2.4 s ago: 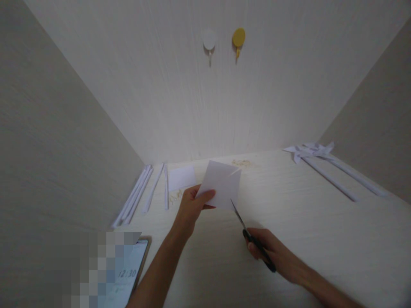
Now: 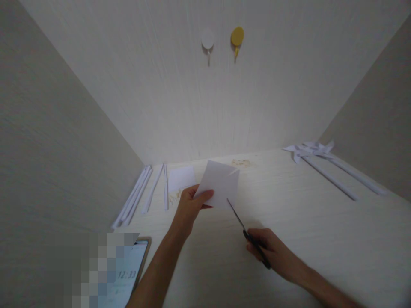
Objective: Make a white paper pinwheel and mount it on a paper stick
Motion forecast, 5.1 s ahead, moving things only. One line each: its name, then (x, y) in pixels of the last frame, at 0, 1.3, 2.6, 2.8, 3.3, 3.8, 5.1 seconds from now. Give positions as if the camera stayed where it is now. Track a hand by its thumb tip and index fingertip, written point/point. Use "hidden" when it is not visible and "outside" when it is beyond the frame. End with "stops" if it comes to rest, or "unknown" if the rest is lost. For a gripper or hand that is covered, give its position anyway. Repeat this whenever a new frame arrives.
white paper square with diagonal cuts: (219, 185) (227, 191) (229, 193) (228, 193) (228, 192) (227, 192) (210, 177)
left hand: (214, 191)/(215, 189) (223, 197)/(224, 196) (224, 200)/(226, 199) (224, 200)/(226, 199) (223, 200)/(225, 199) (223, 200)/(224, 199) (214, 189)/(212, 186)

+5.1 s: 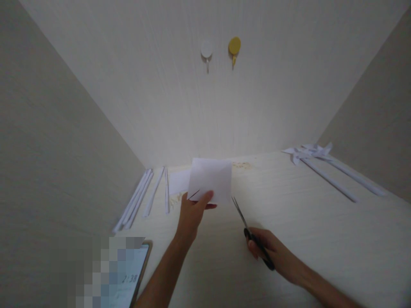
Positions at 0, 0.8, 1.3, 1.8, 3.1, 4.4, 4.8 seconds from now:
white paper square with diagonal cuts: (211, 180) (217, 183) (219, 186) (219, 186) (219, 186) (226, 191) (229, 194)
left hand: (215, 192)/(213, 189) (219, 195)/(217, 192) (221, 197)/(220, 194) (221, 197)/(220, 195) (220, 197)/(218, 194) (225, 204)/(222, 202) (227, 207)/(225, 205)

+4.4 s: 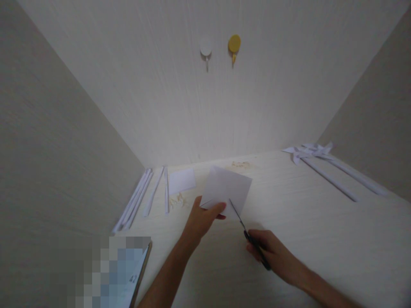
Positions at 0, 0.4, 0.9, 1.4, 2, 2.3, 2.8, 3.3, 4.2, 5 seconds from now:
white paper square with diagonal cuts: (226, 191) (229, 194) (230, 195) (230, 195) (230, 195) (229, 194) (202, 189) (223, 205) (230, 204) (213, 201)
black-handled scissors: (247, 231) (246, 230) (247, 230) (246, 229) (247, 230) (247, 230) (245, 231) (258, 209) (255, 200) (250, 206)
left hand: (226, 204)/(223, 202) (228, 207)/(225, 205) (230, 208)/(225, 205) (229, 208)/(227, 205) (230, 207)/(227, 205) (230, 207)/(227, 206) (207, 197)/(205, 192) (226, 214)/(224, 210) (229, 207)/(231, 209) (220, 205)/(218, 206)
right hand: (243, 245)/(254, 255) (243, 246)/(254, 254) (243, 243)/(252, 254) (243, 241)/(252, 254) (243, 242)/(253, 254) (242, 242)/(252, 254) (242, 247)/(254, 253) (243, 215)/(247, 219) (241, 208)/(237, 200) (233, 219)/(237, 216)

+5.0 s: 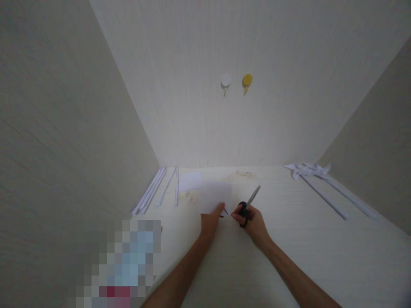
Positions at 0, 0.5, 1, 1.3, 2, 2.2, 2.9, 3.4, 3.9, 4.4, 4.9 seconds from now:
white paper square with diagonal cuts: (217, 198) (219, 199) (222, 199) (222, 199) (222, 200) (221, 201) (209, 197) stops
black-handled scissors: (247, 206) (247, 206) (248, 206) (248, 206) (249, 205) (248, 205) (245, 229) (243, 235) stops
left hand: (222, 203)/(220, 203) (224, 204)/(222, 203) (228, 206)/(227, 209) (229, 207)/(228, 207) (230, 208)/(230, 208) (230, 209)/(231, 211) (223, 204)/(225, 204) stops
right hand: (232, 215)/(236, 214) (230, 218)/(236, 216) (231, 215)/(238, 214) (231, 214)/(239, 213) (233, 212)/(240, 214) (233, 212)/(239, 213) (240, 241)/(245, 248) (238, 242)/(251, 259) (237, 241)/(250, 257) (236, 241)/(251, 256) (238, 239)/(249, 252)

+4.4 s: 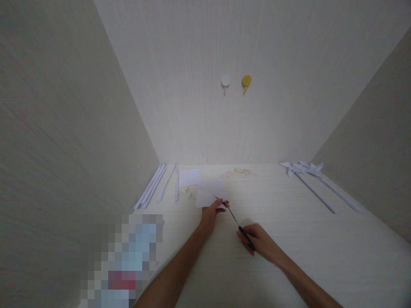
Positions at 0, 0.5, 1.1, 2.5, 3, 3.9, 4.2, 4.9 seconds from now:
white paper square with diagonal cuts: (209, 192) (208, 192) (233, 203) (237, 198) (235, 203) (233, 201) stops
black-handled scissors: (239, 226) (240, 224) (259, 208) (259, 209) (264, 208) (262, 209) (258, 211) (257, 213)
left hand: (222, 199)/(224, 200) (222, 198)/(222, 199) (240, 215)/(238, 211) (237, 209)/(235, 214) (237, 212)/(238, 208) (237, 211)/(235, 206) stops
right hand: (234, 232)/(247, 246) (235, 231)/(246, 242) (246, 215)/(251, 217) (244, 214)/(246, 217) (247, 213)/(250, 213) (246, 214)/(250, 213) (240, 222)/(246, 219) (238, 228)/(247, 221)

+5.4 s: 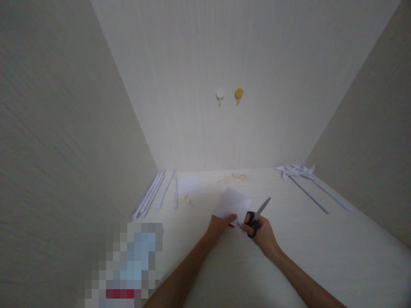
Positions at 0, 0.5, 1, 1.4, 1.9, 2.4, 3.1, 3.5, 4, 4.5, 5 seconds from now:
white paper square with diagonal cuts: (231, 206) (233, 209) (211, 200) (206, 200) (207, 199) (207, 199) (207, 199) (213, 200) (233, 209) (239, 219) (226, 205)
black-handled scissors: (256, 216) (256, 216) (246, 213) (238, 228) (237, 227) (237, 227) (237, 226) (243, 216) (257, 210) (261, 205) (258, 212)
left hand: (236, 215)/(234, 211) (239, 220)/(238, 215) (220, 203)/(221, 202) (217, 201)/(215, 200) (217, 202)/(216, 200) (218, 202)/(217, 200) (217, 202)/(215, 201) (222, 205)/(221, 204) (237, 221)/(236, 214) (230, 214)/(238, 215) (232, 212)/(230, 205)
right hand: (239, 227)/(247, 225) (239, 224)/(249, 226) (240, 222)/(240, 225) (236, 233)/(247, 247) (234, 233)/(246, 247) (234, 232)/(245, 246) (234, 233)/(244, 242) (237, 225)/(242, 231) (243, 219)/(249, 218) (251, 219)/(253, 215) (242, 222)/(248, 219)

